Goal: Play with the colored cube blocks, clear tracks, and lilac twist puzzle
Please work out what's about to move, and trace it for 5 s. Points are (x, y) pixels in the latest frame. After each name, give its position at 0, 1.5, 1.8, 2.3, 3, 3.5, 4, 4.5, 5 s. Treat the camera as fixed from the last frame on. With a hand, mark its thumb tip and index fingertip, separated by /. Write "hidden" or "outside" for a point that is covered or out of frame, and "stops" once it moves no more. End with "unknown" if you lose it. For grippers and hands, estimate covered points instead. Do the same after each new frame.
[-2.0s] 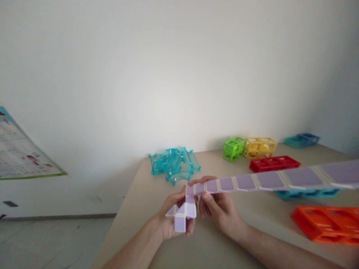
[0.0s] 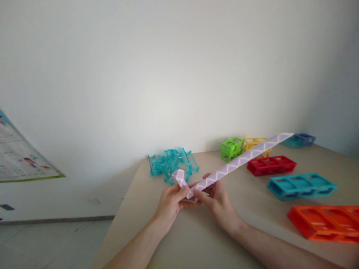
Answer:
lilac twist puzzle: (230, 167) (220, 167) (238, 170) (240, 176) (239, 160) (226, 162) (214, 166) (228, 164) (224, 167)
left hand: (190, 186)/(195, 187) (190, 188)/(190, 202) (186, 184)/(194, 194) (189, 195)/(195, 194) (191, 196)/(202, 220) (192, 211)/(204, 224) (188, 197)/(196, 212) (187, 198)/(201, 214) (184, 185)/(196, 201)
right hand: (195, 189)/(204, 180) (200, 191)/(203, 180) (199, 199)/(200, 187) (204, 193)/(204, 186) (208, 191)/(205, 185) (209, 188)/(205, 188) (197, 202)/(199, 190) (200, 199)/(203, 187) (200, 192)/(206, 184)

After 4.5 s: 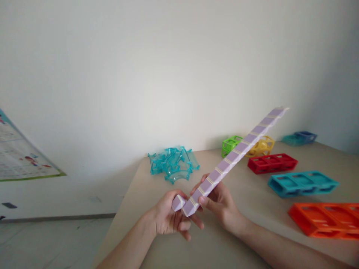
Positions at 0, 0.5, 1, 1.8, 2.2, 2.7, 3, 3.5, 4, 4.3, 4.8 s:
lilac twist puzzle: (229, 162) (225, 165) (245, 156) (240, 155) (235, 153) (238, 152) (242, 153) (256, 159) (242, 161) (247, 160) (254, 153)
left hand: (187, 196)/(201, 212) (184, 183)/(196, 199) (189, 186)/(189, 195) (190, 187)/(190, 197) (190, 191)/(189, 200) (192, 197)/(193, 198) (191, 192)/(190, 194) (194, 194)/(195, 194) (193, 198)/(194, 191) (192, 196)/(196, 181) (193, 196)/(197, 184)
right hand: (200, 197)/(203, 185) (200, 190)/(206, 182) (201, 182)/(210, 176) (197, 186)/(206, 180) (198, 185)/(206, 180) (198, 180)/(209, 178) (201, 180)/(211, 176) (204, 179)/(214, 175) (206, 175)/(216, 172) (205, 175)/(215, 171) (204, 178)/(216, 172)

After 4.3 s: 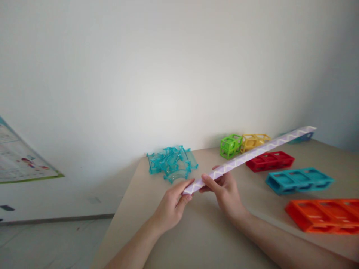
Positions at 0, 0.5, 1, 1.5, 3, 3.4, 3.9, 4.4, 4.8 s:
lilac twist puzzle: (244, 158) (251, 152) (257, 150) (258, 151) (239, 150) (235, 156) (233, 149) (223, 161) (238, 151)
left hand: (191, 195)/(194, 180) (192, 195)/(196, 183) (187, 188)/(192, 192) (188, 191)/(185, 196) (192, 198)/(189, 201) (189, 197)/(188, 198) (196, 208)/(191, 203) (189, 200)/(189, 204) (196, 197)/(197, 201)
right hand: (204, 174)/(214, 170) (203, 176)/(214, 171) (202, 177)/(214, 172) (201, 184)/(209, 175) (204, 174)/(207, 176) (203, 172)/(206, 176) (202, 177)/(206, 177) (201, 173)/(204, 177) (202, 175)/(207, 176)

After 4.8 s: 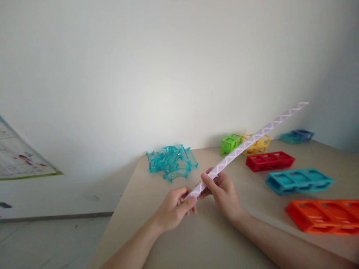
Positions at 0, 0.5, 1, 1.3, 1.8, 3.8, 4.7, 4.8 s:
lilac twist puzzle: (240, 149) (240, 144) (178, 86) (170, 122) (179, 144) (191, 145) stops
green cube blocks: (231, 144) (231, 144) (231, 144) (231, 144) (231, 144) hidden (221, 179) (224, 181)
yellow two-cube stack: (251, 148) (251, 148) (251, 148) (251, 148) (251, 148) hidden (246, 177) (250, 182)
red cube block row: (270, 161) (270, 161) (270, 161) (270, 161) (270, 161) hidden (268, 191) (275, 196)
light blue cube block row: (300, 182) (300, 182) (300, 182) (300, 182) (300, 182) hidden (289, 195) (294, 200)
orange cube block row: (327, 217) (327, 217) (327, 217) (327, 217) (327, 217) hidden (314, 184) (318, 184)
left hand: (196, 196)/(197, 200) (201, 200)/(201, 200) (200, 201)/(202, 192) (201, 202)/(204, 197) (200, 202)/(203, 199) (199, 201)/(201, 200) (200, 203)/(189, 172) (207, 207)/(193, 172)
right hand: (203, 173)/(207, 175) (204, 174)/(206, 168) (200, 131)/(200, 126) (200, 127)/(199, 122) (207, 138)/(206, 136) unknown

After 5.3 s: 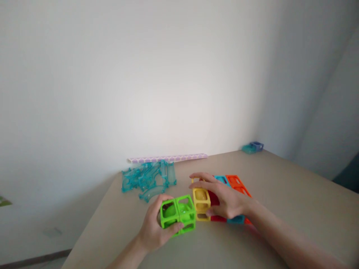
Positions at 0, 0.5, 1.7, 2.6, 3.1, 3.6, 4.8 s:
green cube blocks: (178, 215) (160, 213) (166, 226) (169, 201) (176, 210) (173, 222) (172, 234)
yellow two-cube stack: (202, 204) (185, 201) (159, 199) (157, 195) (155, 210) (150, 218) (152, 230)
yellow two-cube stack: (197, 182) (196, 193) (198, 204) (195, 210) (202, 211) (201, 229) (209, 244)
red cube block row: (217, 208) (206, 198) (206, 198) (206, 198) (213, 195) (211, 194) (187, 198)
light blue cube block row: (231, 206) (224, 190) (224, 190) (224, 190) (230, 204) (227, 199) (201, 201)
orange cube block row: (241, 191) (241, 195) (241, 195) (241, 195) (248, 216) (245, 209) (218, 211)
left hand: (181, 225)/(173, 202) (164, 212)/(164, 197) (171, 231)/(168, 194) (149, 199)/(151, 190) (164, 216)/(163, 194) (158, 216)/(158, 198) (162, 219)/(167, 205)
right hand: (210, 215)/(192, 189) (196, 202)/(188, 179) (199, 211)/(197, 188) (189, 209)/(189, 194) (211, 179)/(214, 174) (208, 180)/(212, 172) (201, 187)/(210, 185)

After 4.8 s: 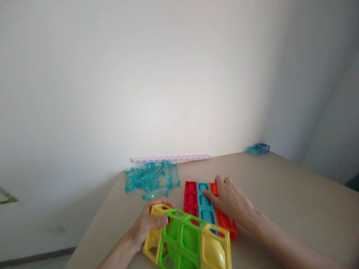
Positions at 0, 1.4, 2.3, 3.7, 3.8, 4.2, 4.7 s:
green cube blocks: (181, 241) (187, 217) (186, 203) (172, 207) (172, 206) (173, 210) (174, 213)
yellow two-cube stack: (156, 233) (160, 203) (164, 178) (151, 186) (151, 186) (156, 184) (158, 186)
yellow two-cube stack: (217, 250) (218, 234) (211, 236) (189, 240) (186, 240) (183, 248) (178, 252)
red cube block row: (191, 200) (187, 193) stops
light blue cube block row: (206, 204) (200, 194) stops
orange cube block row: (224, 215) (221, 225) stops
left hand: (167, 222)/(171, 207) (149, 194)/(157, 184) (138, 211)/(168, 195) (174, 211)/(170, 200) (173, 211)/(168, 198) (172, 213)/(169, 202) (169, 210)/(165, 199)
right hand: (205, 189)/(215, 187) (203, 201)/(206, 201) (208, 199)/(207, 204) (209, 192)/(210, 201) (204, 202)/(207, 211) (204, 206)/(211, 217) (194, 227)/(203, 232)

